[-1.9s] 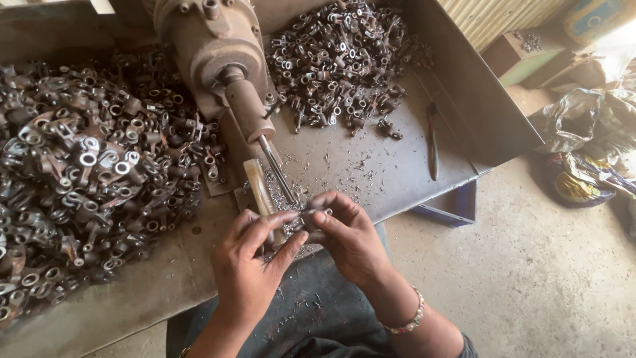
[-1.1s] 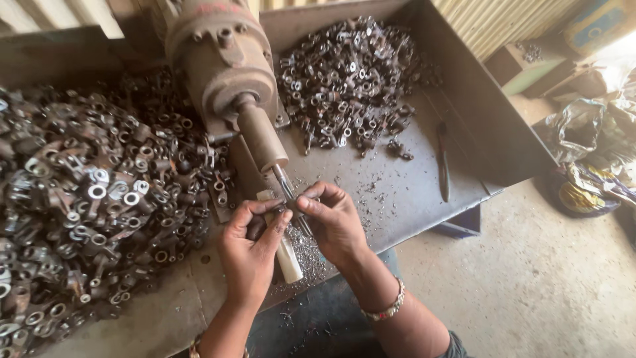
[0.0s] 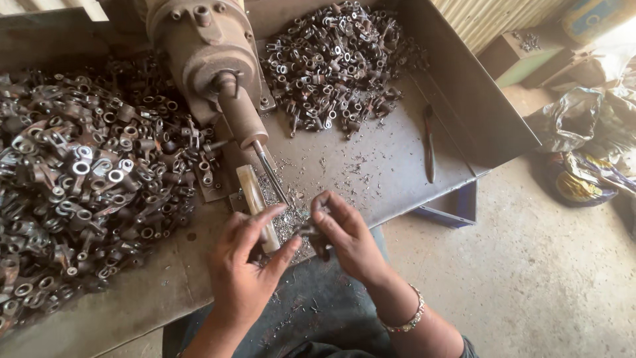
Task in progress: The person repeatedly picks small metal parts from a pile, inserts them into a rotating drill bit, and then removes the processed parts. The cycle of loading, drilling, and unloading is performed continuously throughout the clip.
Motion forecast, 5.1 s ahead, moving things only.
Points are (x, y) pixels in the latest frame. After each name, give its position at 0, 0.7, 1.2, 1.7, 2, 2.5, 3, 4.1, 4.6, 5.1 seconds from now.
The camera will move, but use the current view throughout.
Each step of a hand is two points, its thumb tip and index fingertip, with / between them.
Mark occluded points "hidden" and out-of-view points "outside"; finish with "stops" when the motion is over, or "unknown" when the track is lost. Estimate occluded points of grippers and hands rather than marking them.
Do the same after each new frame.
small metal rocker arm: (314, 237) (290, 224) (277, 195) (182, 192) hidden hidden hidden hidden hidden hidden
small metal rocker arm: hidden hidden hidden hidden hidden (337, 190) (302, 220) (294, 224) hidden hidden
small metal rocker arm: hidden hidden hidden hidden hidden (364, 154) (364, 154) (364, 154) (350, 165) (286, 212)
left hand: (293, 240)/(277, 209) (284, 227)/(271, 216) (275, 201)/(270, 196) (177, 189)/(171, 181) (197, 211)/(161, 186) (285, 225)/(271, 203) (300, 232)/(285, 215) (285, 220)/(278, 214) (222, 212)/(212, 198) (283, 223)/(274, 211)
right hand: (323, 200)/(319, 205) (304, 214)/(303, 223) (298, 194)/(302, 197) (322, 168)/(321, 161) (354, 145)/(349, 130) (334, 185)/(330, 173) (320, 213)/(312, 210) (304, 202)/(306, 206) (346, 175)/(344, 161) (305, 215)/(304, 205)

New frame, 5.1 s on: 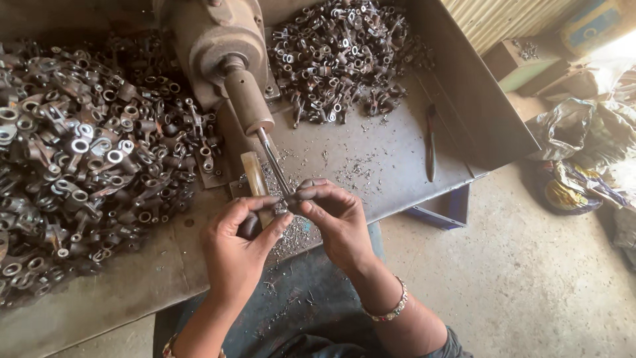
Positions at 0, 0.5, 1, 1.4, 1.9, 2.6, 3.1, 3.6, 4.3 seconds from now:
small metal rocker arm: (289, 204) (283, 184) (293, 243) hidden hidden hidden hidden hidden hidden
small metal rocker arm: hidden hidden hidden hidden (325, 200) (292, 194) (282, 174) hidden hidden
small metal rocker arm: hidden hidden hidden hidden (325, 142) (325, 142) (325, 142) (328, 143) (287, 199)
left hand: (284, 215)/(275, 203) (278, 196)/(273, 187) (286, 241)/(280, 233) (243, 204)/(213, 161) (292, 206)/(275, 175) (285, 198)/(279, 190) (279, 176)/(272, 170) (171, 176)/(123, 147) (281, 207)/(274, 200)
right hand: (306, 208)/(305, 197) (304, 188)/(303, 181) (309, 234)/(305, 222) (337, 132)/(348, 107) (330, 193)/(329, 186) (311, 189)/(309, 181) (302, 158)/(303, 159) (324, 159)/(325, 140) (289, 182)/(302, 194)

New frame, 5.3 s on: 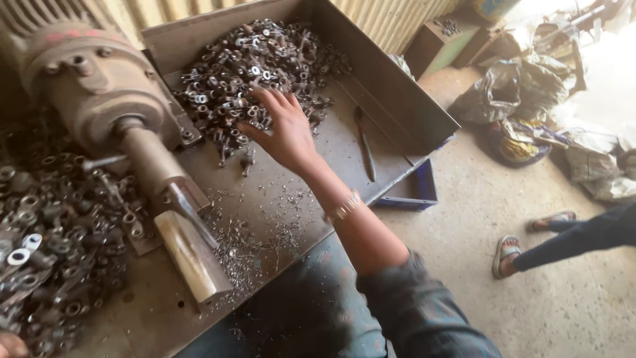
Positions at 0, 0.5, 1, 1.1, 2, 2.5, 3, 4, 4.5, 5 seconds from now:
handful of metal rocker arms: (256, 111) (253, 117) (261, 171) (265, 173) (274, 173) stops
small metal rocker arm: hidden hidden hidden hidden hidden hidden hidden (251, 238) (244, 249) (219, 227)
right hand: (235, 133)/(247, 93) (226, 130)/(235, 94) (261, 158)/(266, 140) (272, 144)/(277, 128) (251, 235)/(252, 231) (244, 235)/(248, 232) (244, 222)/(250, 223) (268, 231)/(262, 213) (250, 236)/(253, 230) (243, 214)/(245, 213)

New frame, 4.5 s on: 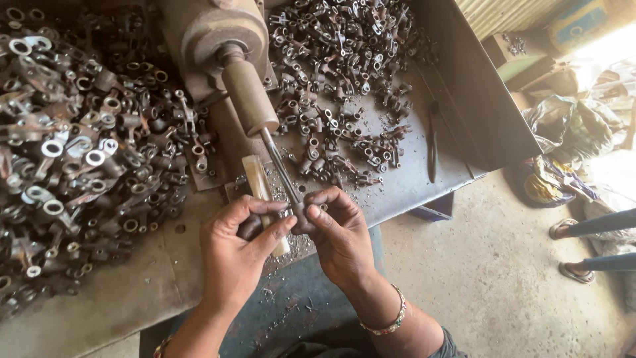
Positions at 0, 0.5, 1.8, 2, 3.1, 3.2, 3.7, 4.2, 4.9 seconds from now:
small metal rocker arm: (297, 216) (281, 188) hidden hidden hidden hidden hidden hidden hidden
small metal rocker arm: hidden hidden (290, 218) (281, 203) hidden hidden hidden hidden hidden
small metal rocker arm: hidden hidden hidden hidden (307, 197) (321, 214) (290, 205) (271, 170) hidden
left hand: (286, 221)/(280, 212) (274, 192)/(266, 186) (275, 225)/(266, 213) (266, 209)/(259, 200) (248, 190)/(226, 163) (271, 230)/(253, 200) (278, 211)/(268, 201) (266, 191)/(257, 185) (264, 223)/(251, 199)
right hand: (307, 205)/(309, 200) (306, 182)/(306, 181) (297, 204)/(298, 204) (297, 195)/(299, 195) (324, 188)/(319, 177) (317, 194)/(315, 196) (291, 181)/(300, 193) (292, 162)/(299, 174) (333, 188)/(330, 180)

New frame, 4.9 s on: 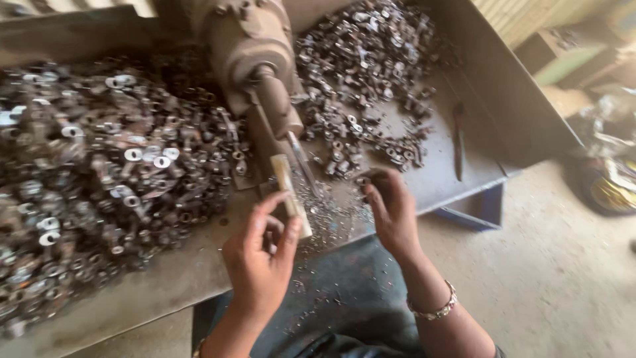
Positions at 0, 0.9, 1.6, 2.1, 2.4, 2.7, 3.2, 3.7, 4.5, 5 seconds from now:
small metal rocker arm: (368, 185) (298, 172) hidden hidden hidden hidden hidden hidden hidden hidden
small metal rocker arm: hidden hidden (393, 149) (319, 210) (312, 203) (302, 179) (161, 148) hidden hidden hidden
small metal rocker arm: hidden hidden hidden hidden hidden hidden (365, 157) (361, 187) (327, 217) (318, 199)
left hand: (295, 220)/(283, 198) (288, 176)/(284, 171) (220, 209)/(198, 180) (310, 222)/(300, 208) (306, 210)/(299, 201) (293, 181)/(288, 177) (204, 174)/(171, 159) (309, 223)/(302, 210) (319, 225)/(310, 215) (309, 208)/(302, 200)
right hand: (360, 190)/(357, 183) (318, 168)/(323, 174) (381, 171)/(385, 161) (339, 208)/(334, 199) (327, 204)/(325, 195) (324, 182)/(322, 176) (348, 165)/(361, 157) (357, 181)/(355, 169) (338, 212)/(343, 212) (323, 191)/(338, 198)

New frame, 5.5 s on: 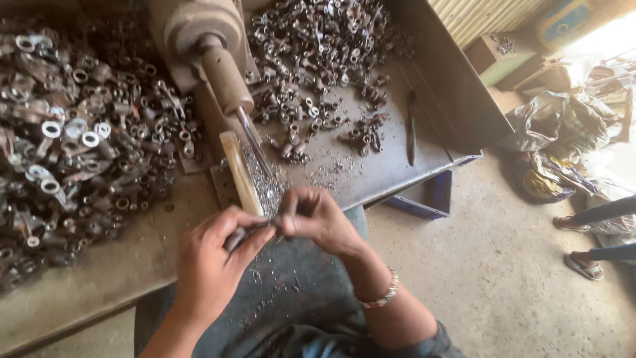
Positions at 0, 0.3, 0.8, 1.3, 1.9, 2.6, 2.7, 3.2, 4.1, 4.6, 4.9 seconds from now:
small metal rocker arm: hidden (311, 120) (290, 203) (268, 189) (218, 194) hidden hidden hidden hidden hidden hidden
small metal rocker arm: hidden hidden hidden hidden hidden (318, 159) (327, 156) (273, 190) (274, 217) hidden hidden
small metal rocker arm: hidden hidden hidden hidden hidden (290, 154) (290, 154) (290, 154) (290, 154) (290, 168) (292, 193)
left hand: (265, 214)/(258, 211) (97, 158)/(55, 146) (266, 207)/(251, 186) (258, 193)/(253, 186) (213, 199)/(199, 188) (266, 200)/(250, 167) (262, 198)/(244, 164) (265, 198)/(257, 180) (260, 213)/(253, 203) (237, 192)/(217, 167) (276, 210)/(261, 182)
right hand: (277, 206)/(285, 206) (328, 146)/(310, 128) (300, 178)/(301, 178) (284, 183)/(289, 183) (286, 188)/(287, 184) (307, 175)/(315, 150) (305, 172)/(314, 151) (296, 186)/(295, 180) (279, 203)/(281, 197) (291, 180)/(299, 152) (289, 183)/(296, 176)

